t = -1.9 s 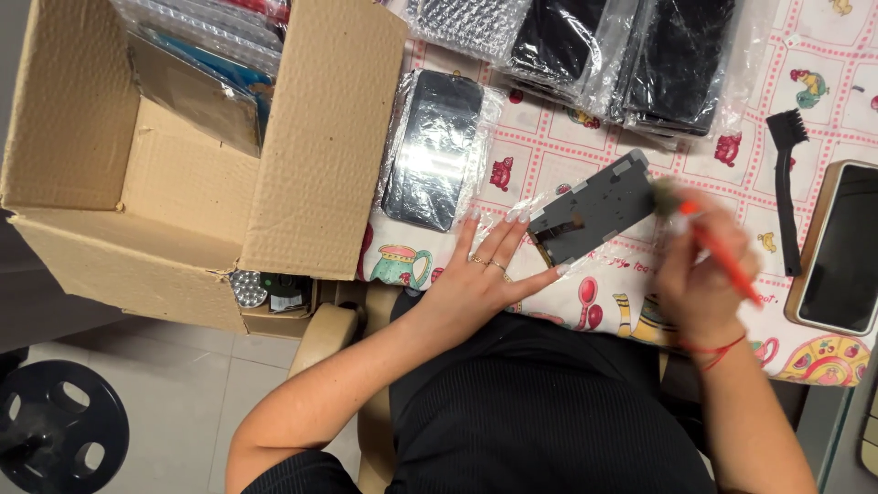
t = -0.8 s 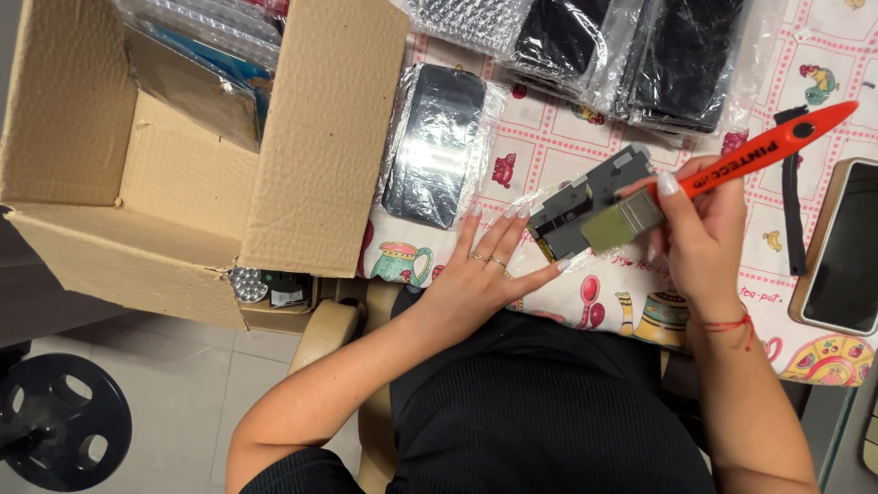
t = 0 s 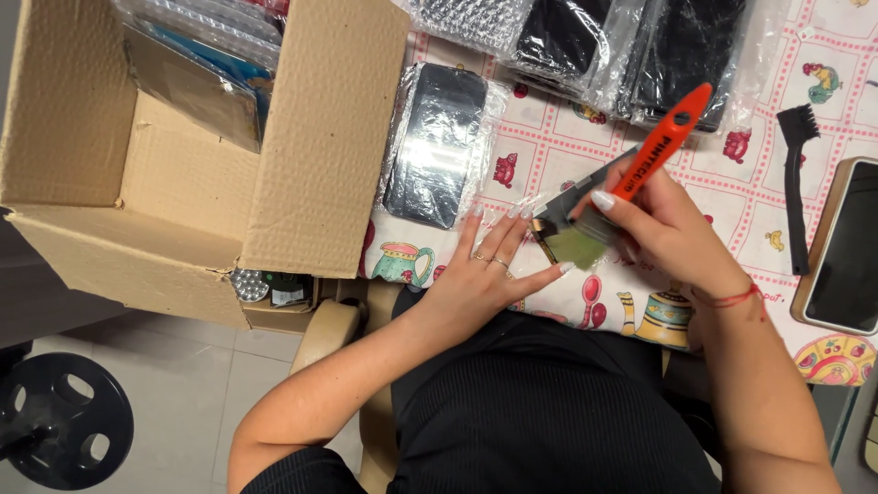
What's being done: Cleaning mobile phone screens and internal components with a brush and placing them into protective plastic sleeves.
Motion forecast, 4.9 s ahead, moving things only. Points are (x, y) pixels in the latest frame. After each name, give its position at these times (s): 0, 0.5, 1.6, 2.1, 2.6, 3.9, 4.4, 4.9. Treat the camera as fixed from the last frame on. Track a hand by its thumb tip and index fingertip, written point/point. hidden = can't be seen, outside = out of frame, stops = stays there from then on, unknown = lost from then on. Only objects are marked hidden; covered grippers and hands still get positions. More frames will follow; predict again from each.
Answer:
orange-handled paintbrush: (634, 176) (656, 177) (696, 248) (819, 183) (743, 194) (757, 201) stops
phone screen with dark grey back: (590, 203) (590, 202) (601, 206) (603, 210) (603, 210) (632, 256) (635, 283) (623, 320)
clear plastic sleeve: (538, 206) (535, 205) (536, 208) (596, 247) (596, 247) (555, 223) (577, 225) (592, 232)
left hand: (517, 277)/(565, 265) (516, 276)/(563, 266) (511, 276)/(563, 269) (504, 275)/(563, 269) (504, 276)/(561, 269) (499, 287)/(558, 260) (529, 333)/(560, 257) (549, 309)/(528, 227)
right hand: (600, 192)/(611, 198) (623, 190)/(636, 187) (656, 237)/(669, 240) (797, 182)/(844, 172) (752, 191)/(774, 195) (589, 316)/(608, 258) (616, 339)/(639, 272) (673, 358)/(653, 334)

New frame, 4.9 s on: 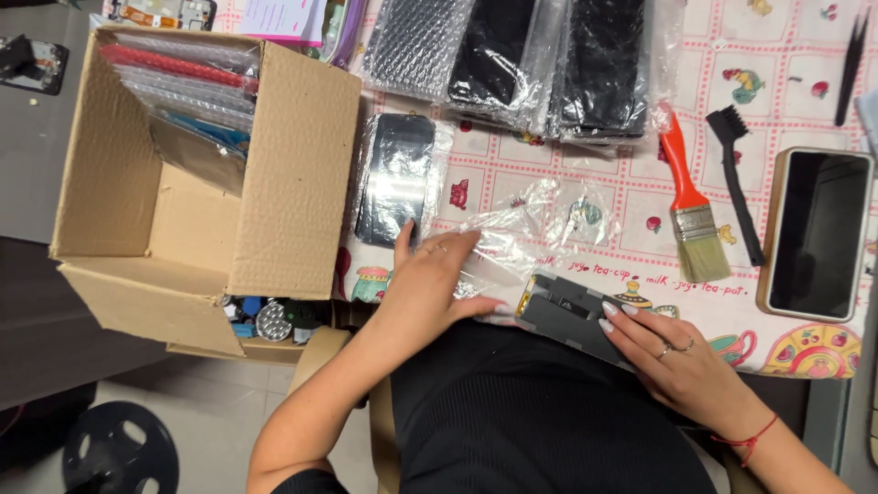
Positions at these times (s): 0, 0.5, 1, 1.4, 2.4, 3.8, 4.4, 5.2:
phone screen with dark grey back: (587, 320) (604, 307) (600, 299) (679, 246) (716, 63) (681, 118) (622, 173) (579, 146)
clear plastic sleeve: (528, 236) (555, 214) (567, 237) (555, 200) (551, 301) (573, 268) (595, 262) (586, 180)
left hand: (500, 310)/(477, 237) (522, 252)/(496, 206) (563, 220)/(554, 187) (522, 215)/(525, 206) (542, 297)/(517, 292) (546, 246)/(546, 228) (586, 215)/(582, 201) (522, 156)/(538, 154)
right hand: (638, 353)/(610, 330) (672, 341)/(644, 321) (661, 311)/(639, 293) (754, 204)/(759, 195) outside (847, 13)/(788, 42) (693, 116)/(684, 122) (638, 157)/(650, 162)

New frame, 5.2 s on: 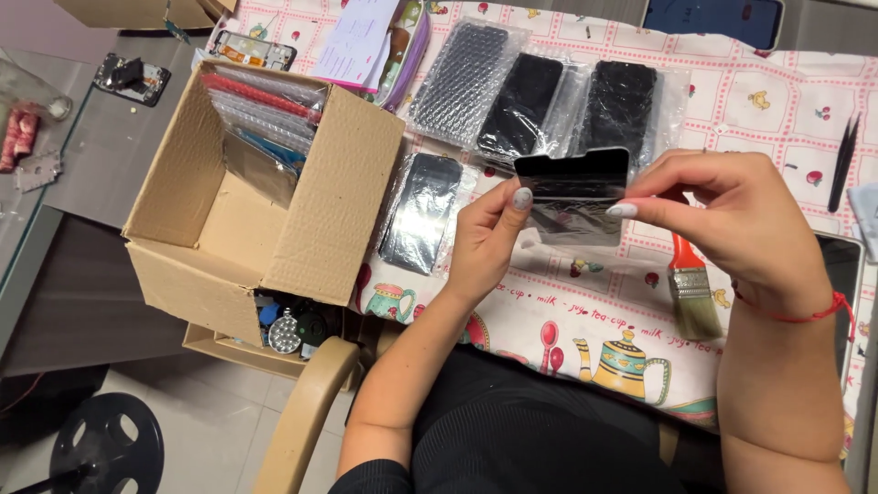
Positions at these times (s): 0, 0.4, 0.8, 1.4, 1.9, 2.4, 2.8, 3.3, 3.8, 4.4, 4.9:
phone screen with dark grey back: (573, 192) (574, 225) (560, 225) (547, 222) (552, 226) (552, 225) (576, 173) (428, 211) (442, 217) stops
clear plastic sleeve: (576, 220) (574, 223) (560, 222) (546, 219) (552, 226) (552, 225) (575, 170) (428, 211) (442, 217) stops
bubble wrap pouch with handwriting: hidden hidden hidden hidden hidden hidden hidden hidden hidden (246, 107) (214, 117)
left hand: (525, 194)/(539, 194) (525, 192)/(559, 159) (531, 183)/(543, 137) (498, 222)/(495, 203) (513, 232)/(511, 207) (505, 247)/(514, 231) (514, 299)/(528, 288) (518, 363)/(528, 347) (519, 350)/(518, 361) (550, 357)/(543, 360) (544, 354)/(539, 363)
right hand: (621, 206)/(631, 211) (627, 198)/(635, 197) (593, 217)/(578, 208) (594, 198)/(572, 190) (588, 221)/(569, 211) (585, 236)/(566, 216) (575, 195)/(583, 202) (424, 211)/(441, 227) (344, 174)/(374, 194) (282, 150)/(297, 146) (239, 83)/(241, 88)

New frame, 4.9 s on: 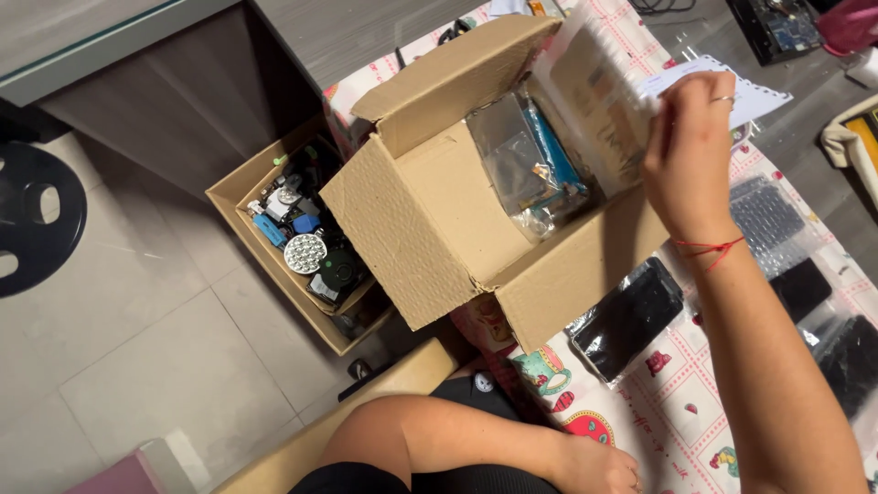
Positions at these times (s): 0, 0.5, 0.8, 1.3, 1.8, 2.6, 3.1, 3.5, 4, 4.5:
bubble wrap pouch with handwriting: (598, 103) (748, 256) (763, 413) (732, 480) (700, 439) (709, 418) (689, 456) (731, 463) (772, 475) (774, 482)
phone screen with orange flex cable: (601, 106) (755, 266) (768, 423) (737, 484) (704, 444) (706, 422) (686, 456) (725, 462) (767, 474) (769, 481)
left hand: (620, 487)/(609, 491) outside outside/(706, 453) outside/(770, 474) (716, 457)/(707, 422) (732, 389)/(741, 438) (728, 425)/(698, 490) (750, 384)/(757, 449) (731, 443)/(739, 431) (742, 447)/(744, 437)
right hand: (671, 106)/(668, 112) (858, 287)/(840, 307) (838, 451)/(830, 462) outside outside/(732, 488) (686, 485)/(648, 488) outside/(761, 478) outside/(780, 492) outside outside

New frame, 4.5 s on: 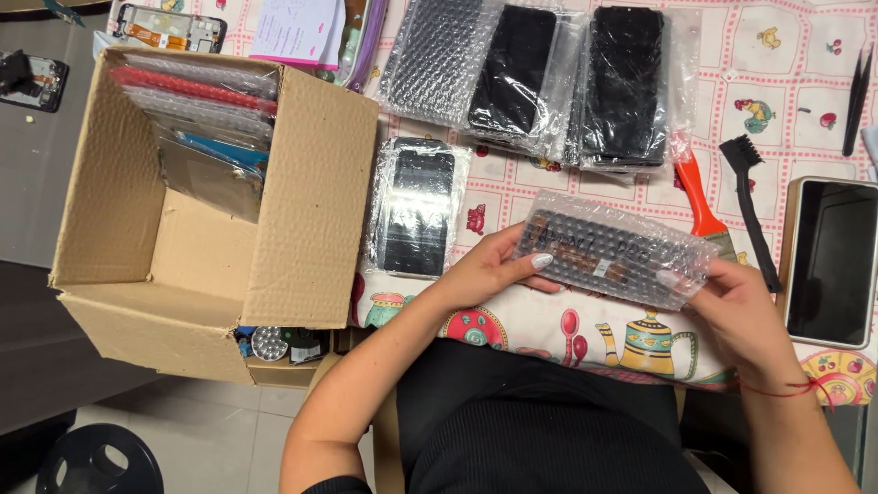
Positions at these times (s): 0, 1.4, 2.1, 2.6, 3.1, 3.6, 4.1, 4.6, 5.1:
orange-handled paintbrush: (704, 220) (704, 220) (704, 220) (704, 220) (713, 219) (705, 247) (732, 233) (637, 300) (643, 317)
bubble wrap pouch with handwriting: (615, 251) (605, 255) (571, 266) (606, 304) (613, 297) (567, 268) (558, 261) (547, 263) (549, 262)
phone screen with orange flex cable: (610, 254) hidden (636, 263) (625, 275) (602, 271) (601, 274) (595, 269) (582, 271) (587, 269)
left hand: (544, 259)/(561, 237) (532, 237)/(538, 191) (555, 269)/(550, 211) (576, 302)/(568, 231) (575, 336)/(535, 265) (548, 338)/(573, 311) (537, 322)/(576, 310) (550, 331)/(573, 308) (542, 322)/(576, 309)

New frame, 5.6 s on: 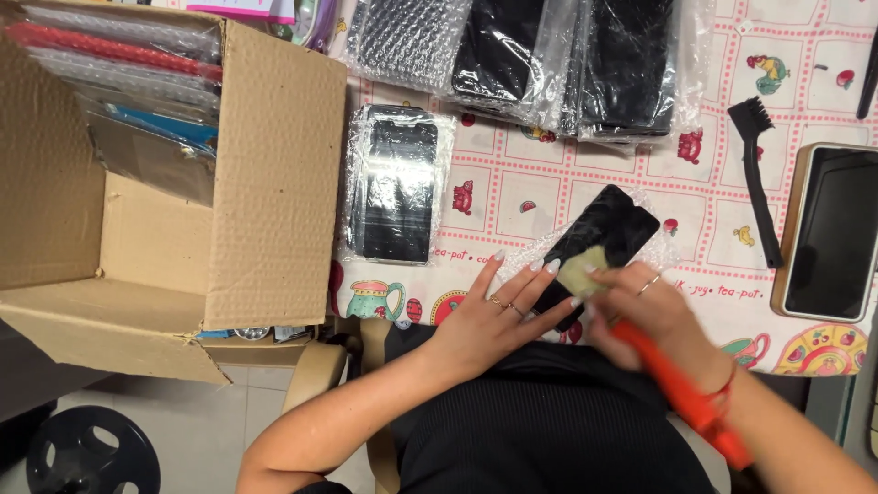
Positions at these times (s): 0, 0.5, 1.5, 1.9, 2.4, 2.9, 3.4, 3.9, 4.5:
orange-handled paintbrush: (648, 354) (691, 290) (665, 322) (668, 299) (684, 245) (637, 309) (671, 261) (643, 295) (667, 260)
right hand: (598, 304)/(602, 301) (633, 265)/(638, 266) (609, 283)/(612, 293) (604, 266)/(605, 270) (617, 228)/(610, 224) (591, 264)/(585, 268) (609, 239)/(615, 248) (601, 253)/(609, 255) (617, 241)/(627, 240)

